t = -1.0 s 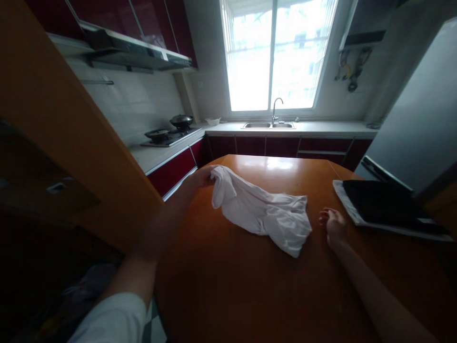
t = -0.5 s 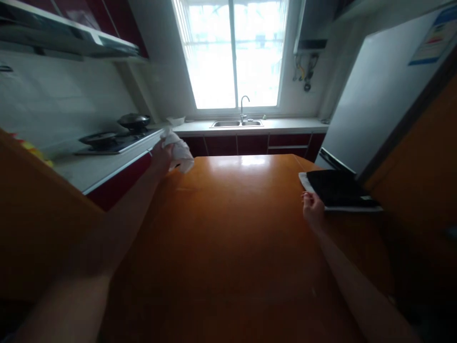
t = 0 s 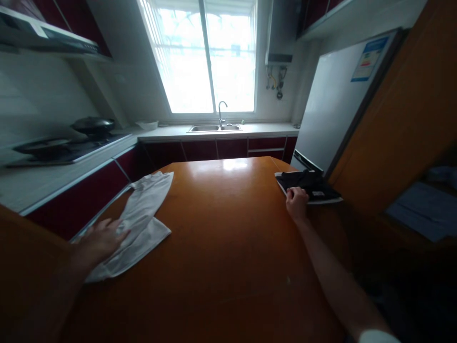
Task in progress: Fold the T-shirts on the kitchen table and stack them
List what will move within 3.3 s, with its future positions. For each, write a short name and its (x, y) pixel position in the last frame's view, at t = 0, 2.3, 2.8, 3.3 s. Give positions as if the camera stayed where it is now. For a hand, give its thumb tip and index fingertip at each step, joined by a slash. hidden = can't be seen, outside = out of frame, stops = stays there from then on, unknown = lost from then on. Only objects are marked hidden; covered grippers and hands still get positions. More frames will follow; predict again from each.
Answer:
white T-shirt: (137, 227) (104, 256) stops
black T-shirt with yellow print: (308, 184) hidden (129, 186) (143, 206)
right hand: (286, 192)/(284, 194) (257, 212)/(254, 211) (277, 199)/(276, 194) (302, 194)/(299, 194)

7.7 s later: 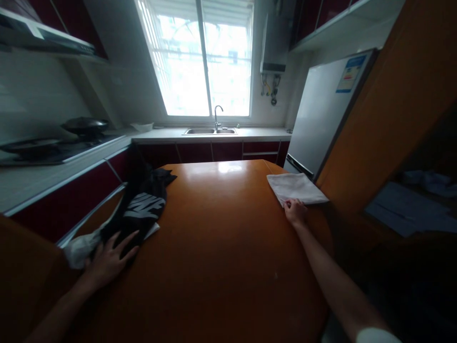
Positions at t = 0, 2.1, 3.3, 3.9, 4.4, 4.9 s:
black Nike T-shirt: (139, 210) (118, 255) stops
white T-shirt: (296, 188) (242, 239) hidden hidden (114, 213) (114, 213)
left hand: (139, 242)/(137, 233) (249, 251)/(250, 230) unknown
right hand: (287, 203)/(286, 203) (280, 225)/(279, 220) (306, 234)/(307, 230) (294, 233)/(294, 229) (292, 211)/(294, 205) (288, 204)/(285, 205)

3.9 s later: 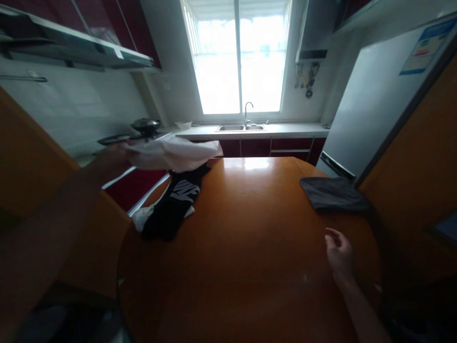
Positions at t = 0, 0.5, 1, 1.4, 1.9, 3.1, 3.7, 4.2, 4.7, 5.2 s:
gray T-shirt with lettering: (333, 194) (333, 194) (331, 192) (263, 244) (252, 249) (246, 246) (233, 243) (256, 237) (264, 223) (197, 122)
right hand: (327, 236)/(327, 231) (325, 212)/(328, 206) (321, 205)/(317, 204) (278, 215)/(275, 208) (284, 240)/(280, 234) (260, 223)/(260, 216) (283, 207)/(281, 202) (326, 202)/(320, 197) (314, 202)/(318, 197) (309, 207)/(309, 200)

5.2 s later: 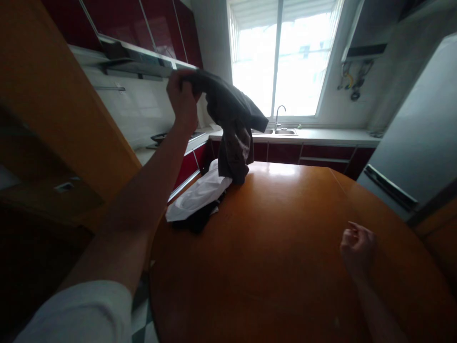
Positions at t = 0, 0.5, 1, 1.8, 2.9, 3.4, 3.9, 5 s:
gray T-shirt with lettering: (232, 124) (225, 195) (224, 188) (220, 189) (236, 188) (292, 172) (258, 206) (273, 244)
left hand: (186, 79)/(193, 71) (213, 209)/(210, 198) (215, 198)/(211, 190) (270, 231)/(270, 218) (283, 195)/(287, 195) (277, 139)/(280, 134) unknown
right hand: (347, 231)/(348, 223) (325, 232)/(324, 226) (312, 235)/(308, 230) (276, 228)/(280, 215) (282, 224)/(279, 223) (304, 213)/(308, 209) (283, 229)/(286, 213) (357, 294)/(339, 279)

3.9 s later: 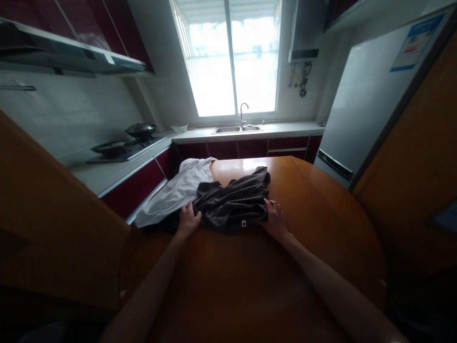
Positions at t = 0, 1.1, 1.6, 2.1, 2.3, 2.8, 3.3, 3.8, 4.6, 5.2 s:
gray T-shirt with lettering: (234, 202) (252, 231) (253, 141) (256, 166) (256, 187) (258, 190) (260, 203) (260, 212) (260, 225) (261, 225)
right hand: (260, 218)/(261, 203) (321, 251)/(308, 244) (308, 117)/(305, 115) (303, 164)/(294, 161) (308, 207)/(294, 207) (318, 217)/(306, 213) (295, 212)/(290, 207) (284, 233)/(282, 219) (292, 227)/(288, 219) (291, 227)/(287, 219)

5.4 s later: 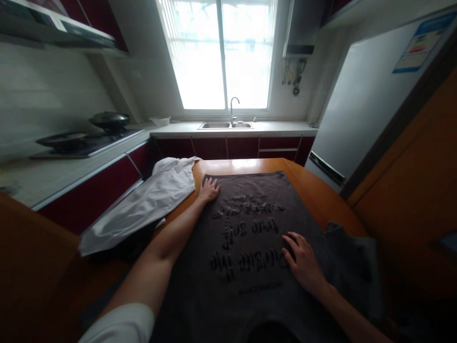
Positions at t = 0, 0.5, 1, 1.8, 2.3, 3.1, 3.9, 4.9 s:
gray T-shirt with lettering: (250, 248) (250, 248) (240, 242) (252, 262) (252, 263) (257, 260) (255, 252) (258, 245)
left hand: (221, 185)/(218, 180) (239, 264)/(247, 247) (246, 290)/(251, 273) outside outside (256, 340)/(259, 290) (163, 271)/(168, 253) (94, 313)/(89, 315)
right hand: (286, 249)/(282, 237) (287, 245)/(283, 233) (365, 249)/(370, 250) outside outside (278, 298)/(268, 272) (262, 268)/(257, 256) (264, 270)/(259, 260)

